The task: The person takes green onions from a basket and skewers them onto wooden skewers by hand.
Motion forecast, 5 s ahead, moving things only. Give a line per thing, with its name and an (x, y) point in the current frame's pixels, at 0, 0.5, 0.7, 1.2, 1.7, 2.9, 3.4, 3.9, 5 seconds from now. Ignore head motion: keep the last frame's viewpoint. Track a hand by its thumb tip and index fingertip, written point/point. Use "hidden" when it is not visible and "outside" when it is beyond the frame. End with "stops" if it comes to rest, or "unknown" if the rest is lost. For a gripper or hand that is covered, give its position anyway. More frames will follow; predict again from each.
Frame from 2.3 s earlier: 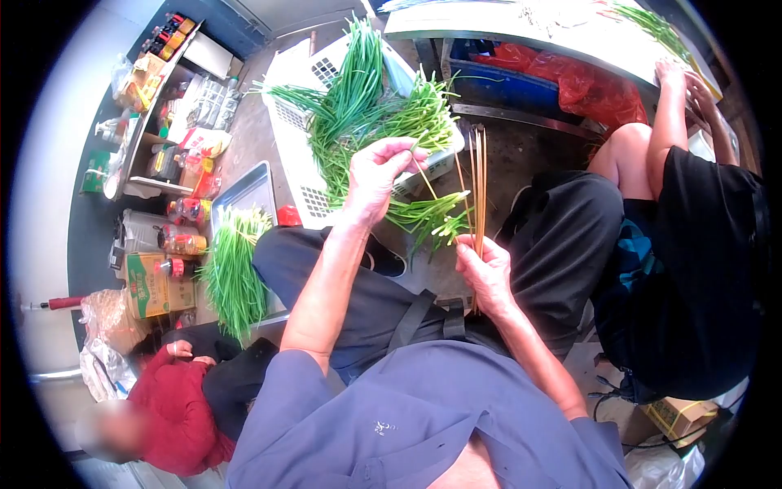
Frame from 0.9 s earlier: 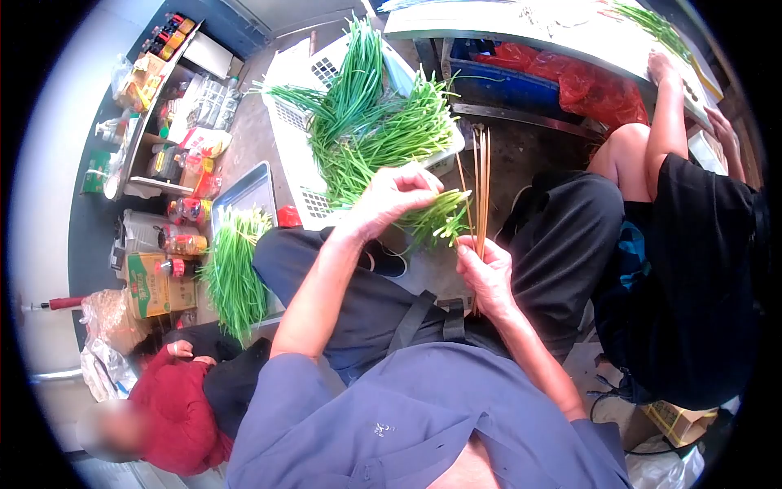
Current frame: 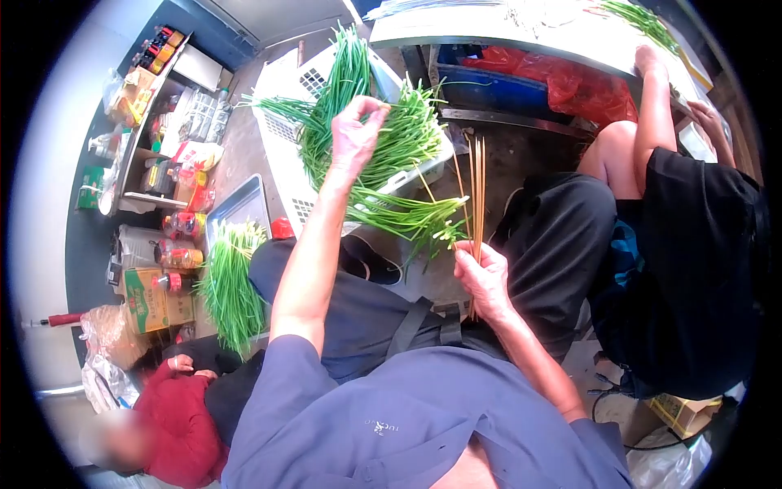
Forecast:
green onion stalk: (386, 110) (345, 75) (385, 125) (406, 158) (406, 159) hidden hidden hidden hidden
green onion stalk: hidden hidden hidden hidden hidden (407, 159) (387, 143) (403, 155) (399, 169)
left hand: (384, 110)/(383, 108) (346, 89)/(346, 77) (380, 134)/(383, 122) (403, 163)/(405, 148) (405, 166)/(406, 150) (403, 161)/(404, 154) (384, 151)/(387, 144) (404, 165)/(405, 154) (395, 173)/(403, 172)

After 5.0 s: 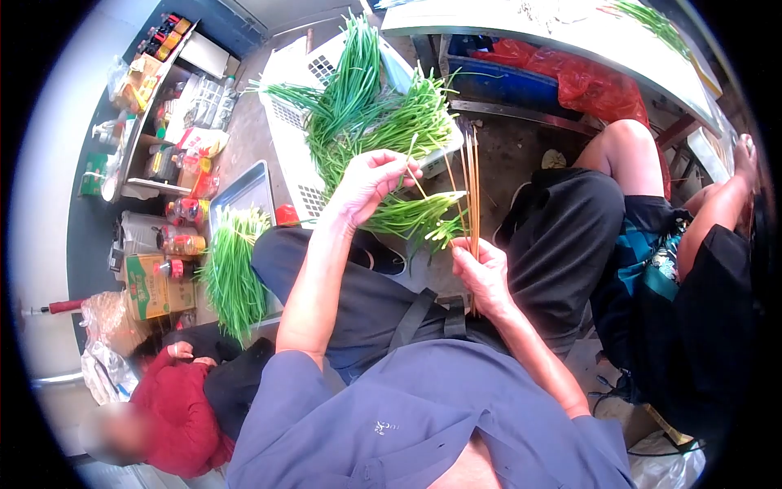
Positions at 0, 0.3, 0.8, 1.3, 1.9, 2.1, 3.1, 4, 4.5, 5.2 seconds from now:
green onion stalk: (408, 159) (432, 188) hidden hidden hidden hidden hidden hidden hidden hidden
green onion stalk: hidden hidden (416, 147) (382, 108) (414, 147) (413, 148) hidden hidden hidden hidden
green onion stalk: hidden hidden hidden hidden hidden hidden hidden (413, 143) (418, 148) (440, 180)
left hand: (403, 162)/(412, 162) (424, 189)/(426, 186) (410, 150)/(418, 144) (377, 117)/(383, 106) (410, 153)/(412, 146) (411, 154)/(412, 148) (414, 157)/(416, 150) (408, 152)/(409, 143) (415, 154)/(414, 147) (432, 185)/(435, 181)

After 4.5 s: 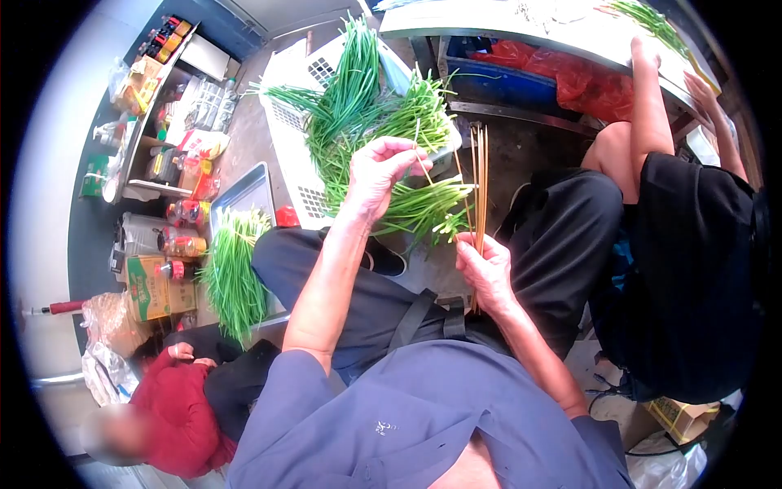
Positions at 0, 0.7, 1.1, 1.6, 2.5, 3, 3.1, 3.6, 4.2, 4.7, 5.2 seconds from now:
green onion stalk: (417, 147) (439, 178) hidden hidden hidden hidden hidden hidden hidden hidden hidden
green onion stalk: hidden hidden (422, 138) (394, 115) (421, 150) (435, 171) (440, 177) hidden hidden hidden hidden
green onion stalk: hidden hidden hidden hidden hidden hidden hidden hidden (411, 88) (375, 60) (368, 50)
left hand: (413, 152)/(413, 146) (430, 183)/(434, 179) (421, 145)/(428, 135) (390, 123)/(392, 114) (415, 152)/(417, 147) (433, 177)/(432, 175) (435, 186)/(437, 180) (390, 116)/(390, 112) (411, 91)/(410, 84) (368, 49)/(376, 45) (345, 35)/(358, 26)

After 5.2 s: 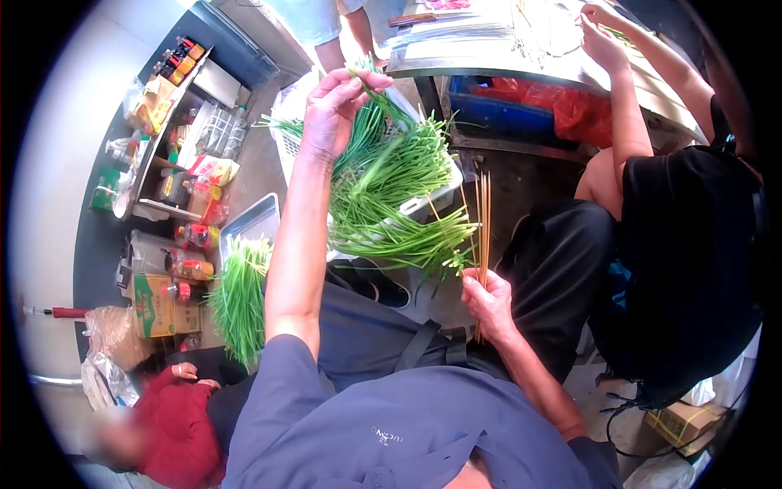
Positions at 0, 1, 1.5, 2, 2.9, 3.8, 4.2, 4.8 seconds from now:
green onion stalk: (376, 97) (422, 182) (423, 188) (428, 196) hidden hidden hidden hidden
green onion stalk: hidden hidden hidden hidden hidden (364, 174) (389, 171) hidden
left hand: (356, 82)/(367, 72) (420, 183)/(424, 175) (421, 190)/(424, 183) (425, 196)/(428, 189) (375, 175)/(378, 170) (362, 183)/(366, 177) (388, 179)/(389, 171) (412, 161)/(414, 155)

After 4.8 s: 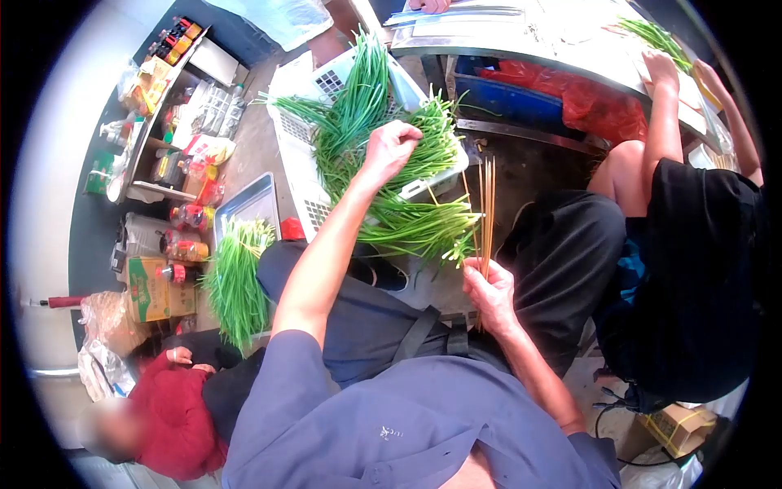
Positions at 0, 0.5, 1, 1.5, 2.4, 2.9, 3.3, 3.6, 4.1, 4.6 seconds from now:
bundle of wooden skewers: (486, 233) (489, 233) (498, 237) (501, 238) (497, 234) (495, 232) (495, 234) (493, 233) (500, 200) (532, 179)
skewer of green onions: (434, 230) (436, 228) (441, 225) (442, 221) (445, 223) (447, 225) (445, 227) (447, 230) (438, 215) (446, 182)
green onion stalk: hidden hidden (415, 132) (394, 104) (439, 164) (439, 168) (435, 174) (451, 195) hidden hidden
left hand: (415, 142)/(418, 135) (422, 146)/(417, 142) (418, 136)/(412, 132) (390, 114)/(394, 102) (436, 168)/(436, 162) (436, 171)/(437, 166) (429, 174)/(432, 172) (444, 202)/(445, 199) (423, 206)/(440, 158) (407, 272)/(471, 225)

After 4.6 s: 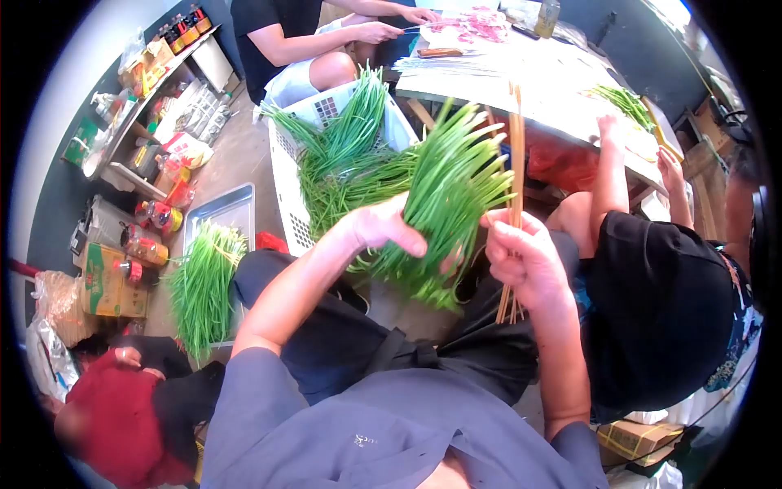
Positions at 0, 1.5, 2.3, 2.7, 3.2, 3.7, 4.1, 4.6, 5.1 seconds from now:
bundle of wooden skewers: (517, 199) (488, 269) (470, 254) (469, 257) (468, 261) (498, 237) (543, 223) (534, 220) (498, 252)
skewer of green onions: (456, 196) (448, 257) (424, 245) (424, 249) (421, 255) (448, 224) (484, 210) (476, 202) (456, 239)
left hand: (424, 260)/(467, 232) (389, 181)/(387, 182) (406, 198)/(410, 194) (406, 203)/(411, 197) (404, 207)/(411, 209) (416, 234)/(425, 221) (347, 192)/(373, 166) (440, 249)/(465, 214) (407, 191)/(409, 189)
right hand: (502, 225)/(489, 221) (467, 297)/(465, 292) (447, 287)/(445, 282) (447, 290)/(444, 283) (444, 294)/(441, 288) (475, 262)/(470, 256) (522, 251)/(514, 245) (511, 249)/(503, 240) (479, 285)/(475, 279)

